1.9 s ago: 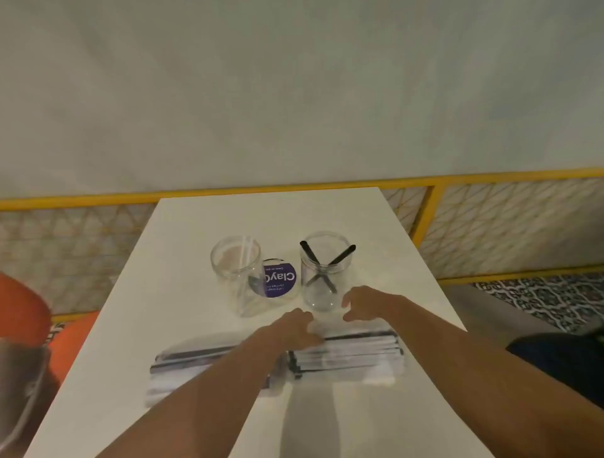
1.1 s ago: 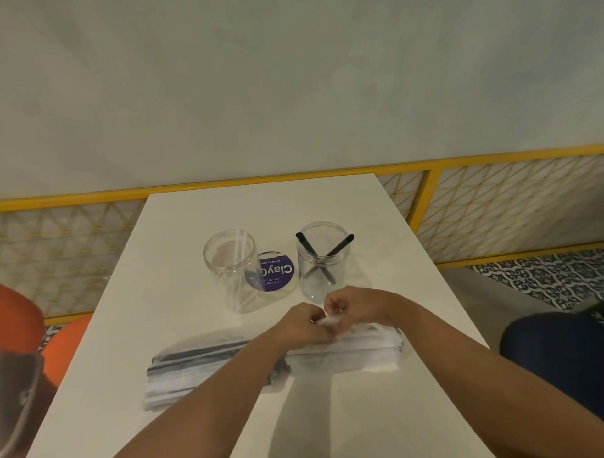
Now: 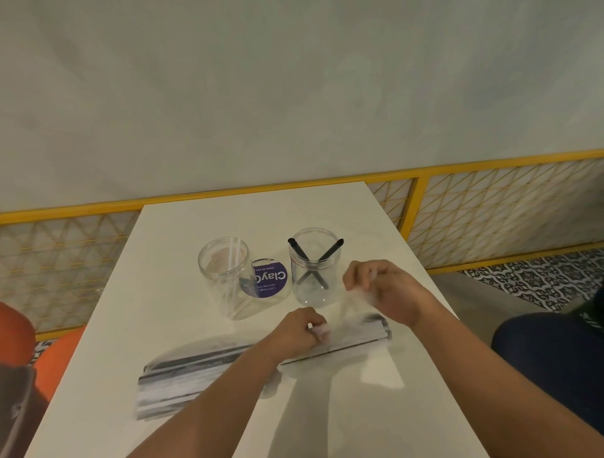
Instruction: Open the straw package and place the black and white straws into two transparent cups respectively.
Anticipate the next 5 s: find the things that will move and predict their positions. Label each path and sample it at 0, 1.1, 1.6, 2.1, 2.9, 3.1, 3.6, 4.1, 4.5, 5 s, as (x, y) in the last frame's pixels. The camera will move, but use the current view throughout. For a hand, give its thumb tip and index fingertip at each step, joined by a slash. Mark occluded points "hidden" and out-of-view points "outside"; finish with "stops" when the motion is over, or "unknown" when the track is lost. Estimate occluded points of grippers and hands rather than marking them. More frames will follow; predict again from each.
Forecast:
clear plastic bag of straws: (338, 338) (350, 335) (355, 334) (350, 321) (341, 321) (344, 327) (338, 309) (346, 325) (351, 334) (359, 338)
left hand: (321, 334)/(328, 335) (361, 321)/(356, 323) (350, 306)/(345, 298) (336, 252)/(347, 241) (326, 273)/(321, 293) (315, 303)/(304, 296) (290, 300)/(295, 292) (301, 306)/(306, 302) (327, 330)/(325, 330) (344, 312)/(349, 295)
right hand: (363, 290)/(364, 294) (364, 315)/(361, 316) (384, 266)/(382, 242) (362, 277)/(352, 285) (368, 274)/(362, 262) (357, 286)/(357, 279) (384, 297)/(378, 292) (383, 320)/(390, 321) (389, 310)/(386, 309) (372, 308)/(376, 319)

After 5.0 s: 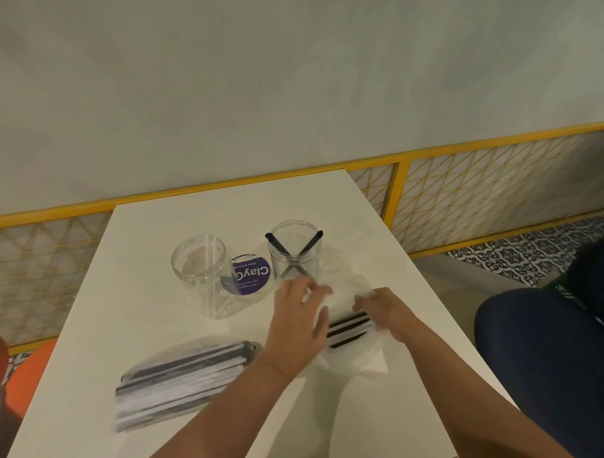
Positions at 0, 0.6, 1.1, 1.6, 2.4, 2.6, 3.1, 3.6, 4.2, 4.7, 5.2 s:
clear plastic bag of straws: (342, 330) (346, 335) (348, 335) (344, 340) (342, 341) (343, 341) (343, 339) (342, 347) (336, 351) stops
bunch of black and white straws: hidden hidden hidden hidden hidden hidden hidden (336, 333) (313, 291) (296, 283) (269, 278)
left hand: (325, 306)/(329, 289) (342, 332)/(327, 315) (344, 336)/(335, 310) (340, 345)/(331, 307) (340, 335)/(333, 305) (337, 334)/(342, 306) (334, 340)/(328, 313) (342, 341)/(342, 330) (336, 273)/(335, 274) (317, 254)/(316, 258) (286, 250)/(285, 258)
right hand: (355, 299)/(359, 309) (359, 299)/(360, 303) (363, 294)/(362, 293) (366, 311)/(365, 305) (360, 309)/(358, 301) (374, 301)/(362, 297) (368, 304)/(355, 300) (383, 306)/(376, 310) (345, 282)/(341, 265) (302, 224)/(309, 236) (310, 187)/(305, 194)

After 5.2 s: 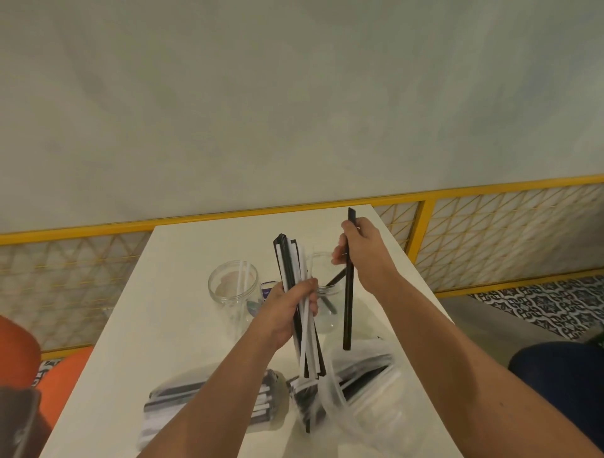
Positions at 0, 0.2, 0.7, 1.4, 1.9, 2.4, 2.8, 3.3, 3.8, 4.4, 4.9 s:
bunch of black and white straws: (301, 307) (301, 306) (296, 299) (278, 312) (268, 304) (252, 293) (241, 296) (216, 296) (186, 296) (194, 299) (211, 298)
pair of black straws: (349, 279) (353, 273) (331, 258) (323, 200) (313, 244) (261, 267) stops
bunch of white straws: hidden hidden hidden hidden hidden hidden hidden (236, 282) (235, 230) (232, 243) (232, 290)
left hand: (318, 281)/(317, 289) (322, 286)/(320, 289) (321, 287)/(314, 286) (303, 300)/(294, 311) (289, 280)/(282, 289) (273, 265)/(265, 279) (256, 263)/(255, 274) (226, 263)/(238, 273) (195, 260)/(201, 269) (207, 264)/(202, 276) (223, 263)/(218, 281)
right hand: (345, 223)/(340, 229) (311, 231)/(310, 238) (297, 229)/(306, 240) (332, 155)/(328, 161) (313, 217)/(312, 221) (254, 236)/(263, 248) (236, 253)/(238, 266) (244, 241)/(242, 245) (241, 197)/(235, 201) (232, 219)/(228, 222) (222, 230)/(222, 221)

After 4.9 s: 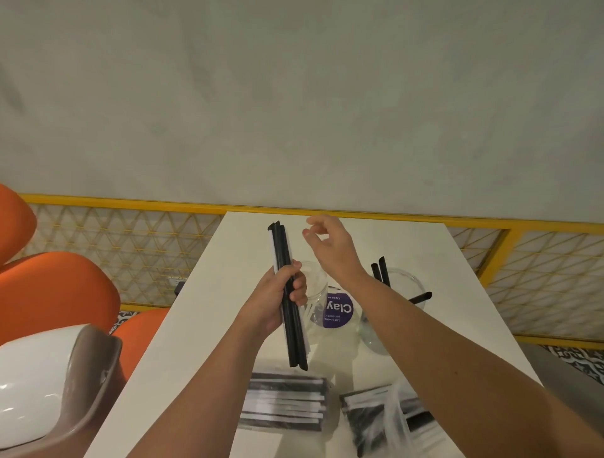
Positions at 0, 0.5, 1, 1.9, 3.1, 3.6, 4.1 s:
bunch of black and white straws: (288, 296) (318, 305) (336, 295) (335, 294) hidden hidden hidden
bunch of black straws: hidden hidden (343, 297) (413, 253) (391, 303) stops
bunch of white straws: hidden hidden hidden hidden (325, 260) (321, 245) (314, 296)
single black straw: hidden hidden hidden hidden (296, 294) (258, 287) (295, 282)
left hand: (303, 264)/(298, 281) (328, 257)/(336, 281) (350, 256)/(357, 278) (345, 262)/(355, 271) (320, 267)/(335, 278) (271, 259)/(282, 267) (314, 262)/(321, 268)
right hand: (306, 230)/(306, 221) (317, 248)/(319, 259) (352, 240)/(348, 246) (423, 216)/(421, 211) (329, 218)/(319, 223) (328, 212)/(316, 215) (312, 222)/(309, 215)

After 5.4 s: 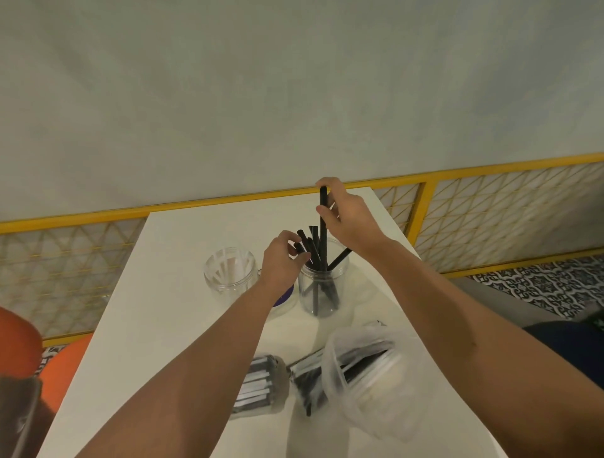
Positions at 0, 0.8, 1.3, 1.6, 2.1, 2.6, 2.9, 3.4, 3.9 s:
clear plastic bag of straws: (361, 378) (373, 386) (362, 360) (360, 357) (362, 358) (359, 364) (358, 362) (362, 353) (358, 367)
bunch of black and white straws: hidden hidden hidden hidden hidden (347, 357) (346, 355) (343, 342) (356, 325)
left hand: (308, 249)/(300, 238) (369, 342)/(378, 344) (364, 367)/(354, 335) (355, 359)/(350, 336) (358, 352)/(346, 336) (351, 366)/(347, 348) (364, 365)/(354, 352) (354, 350)/(349, 333) (376, 337)/(369, 337)
right hand: (320, 202)/(317, 181) (386, 362)/(367, 318) (387, 319)/(374, 318) (384, 331)/(384, 321) (383, 334)/(379, 318) (387, 338)/(376, 323) (392, 335)/(380, 327) (398, 324)/(395, 323) (402, 341)/(391, 338)

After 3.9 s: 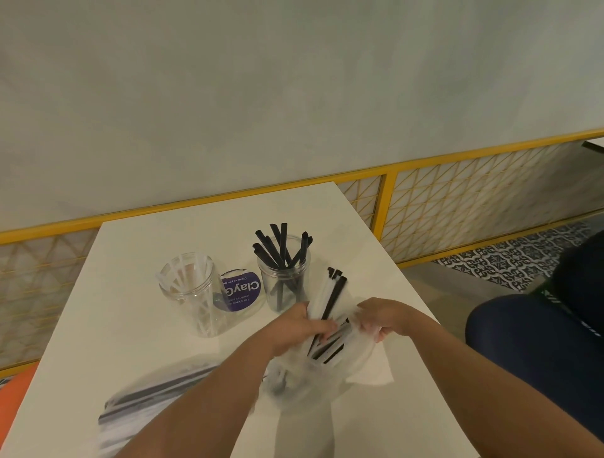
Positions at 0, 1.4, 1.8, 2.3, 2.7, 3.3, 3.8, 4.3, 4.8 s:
bunch of black and white straws: (319, 319) (276, 286) (260, 285) (252, 283) (249, 276) (236, 273) (214, 273) (209, 272) (196, 280)
pair of black straws: hidden (290, 252) (313, 193) (311, 261) (297, 255) (278, 214) (286, 188) (262, 271) (262, 271)
left hand: (338, 329)/(332, 329) (301, 267)/(297, 273) (287, 273)/(281, 275) (275, 268)/(271, 272) (268, 256)/(273, 248) (257, 257)/(259, 242) (227, 250)/(225, 246) (224, 243)/(226, 246) (207, 245)/(218, 251)
right hand: (366, 330)/(356, 328) (295, 195)/(293, 189) (346, 138)/(344, 131) (257, 211)/(260, 222) (250, 198)/(258, 207) (290, 154)/(281, 169) (292, 131)/(286, 141) (228, 200)/(232, 181) (180, 233)/(181, 242)

